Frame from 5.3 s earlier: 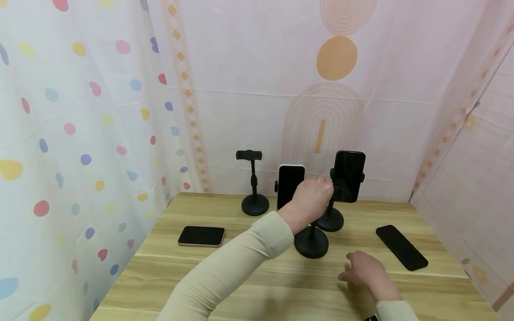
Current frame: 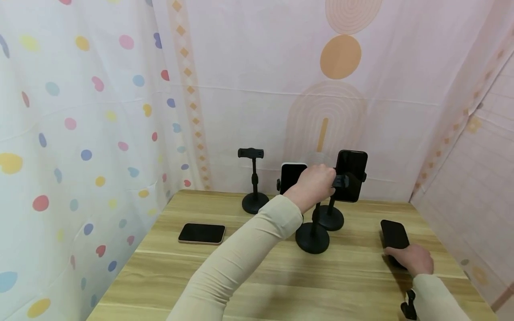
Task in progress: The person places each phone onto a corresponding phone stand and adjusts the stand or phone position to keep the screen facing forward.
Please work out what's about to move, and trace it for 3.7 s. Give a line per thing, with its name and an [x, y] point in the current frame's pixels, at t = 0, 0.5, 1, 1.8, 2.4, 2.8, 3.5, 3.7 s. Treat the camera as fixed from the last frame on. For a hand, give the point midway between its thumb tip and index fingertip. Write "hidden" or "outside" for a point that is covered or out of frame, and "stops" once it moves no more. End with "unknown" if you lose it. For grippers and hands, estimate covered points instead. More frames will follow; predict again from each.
black smartphone: [396, 243] [387, 240] [383, 241] [381, 239] [386, 229] [386, 223] [376, 207] [370, 201]
left hand: [320, 187] [323, 181] [320, 179] [314, 178] [309, 181] stops
right hand: [380, 254] [369, 252] [366, 254] [365, 252] [366, 240] [368, 233] [357, 216] [353, 210]

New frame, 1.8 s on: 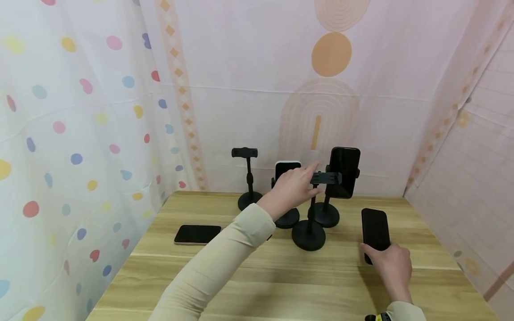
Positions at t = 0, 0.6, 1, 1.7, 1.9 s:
black smartphone: [376, 235] [380, 224] [380, 218] [369, 202] [363, 197]
right hand: [360, 248] [361, 236] [362, 229] [352, 213] [347, 207]

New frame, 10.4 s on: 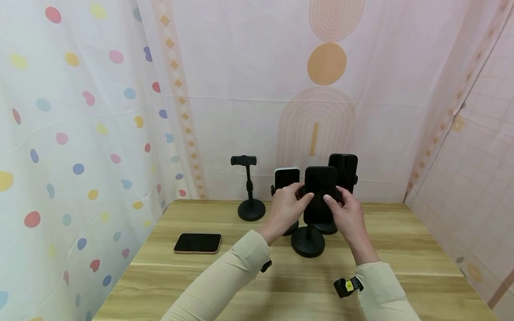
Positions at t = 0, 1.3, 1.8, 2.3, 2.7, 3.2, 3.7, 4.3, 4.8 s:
left hand: [297, 189] [298, 192] [297, 195] [295, 201] [293, 211] [291, 223] [281, 236] [260, 240] [247, 238]
right hand: [317, 190] [318, 193] [316, 195] [318, 204] [318, 215] [321, 228] [319, 248] [318, 256] [316, 262]

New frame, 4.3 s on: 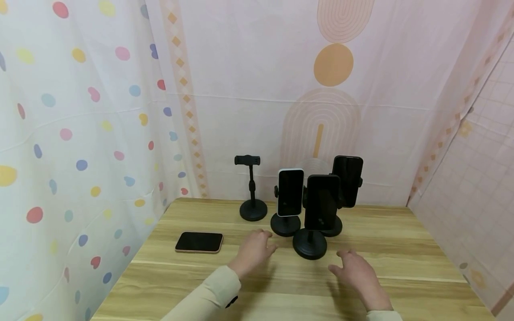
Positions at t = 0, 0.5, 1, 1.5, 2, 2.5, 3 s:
left hand: [262, 241] [249, 238] [242, 228] [241, 216] [238, 199] [240, 181] [240, 175]
right hand: [321, 258] [318, 264] [317, 267] [318, 270] [319, 268] [317, 262] [318, 262]

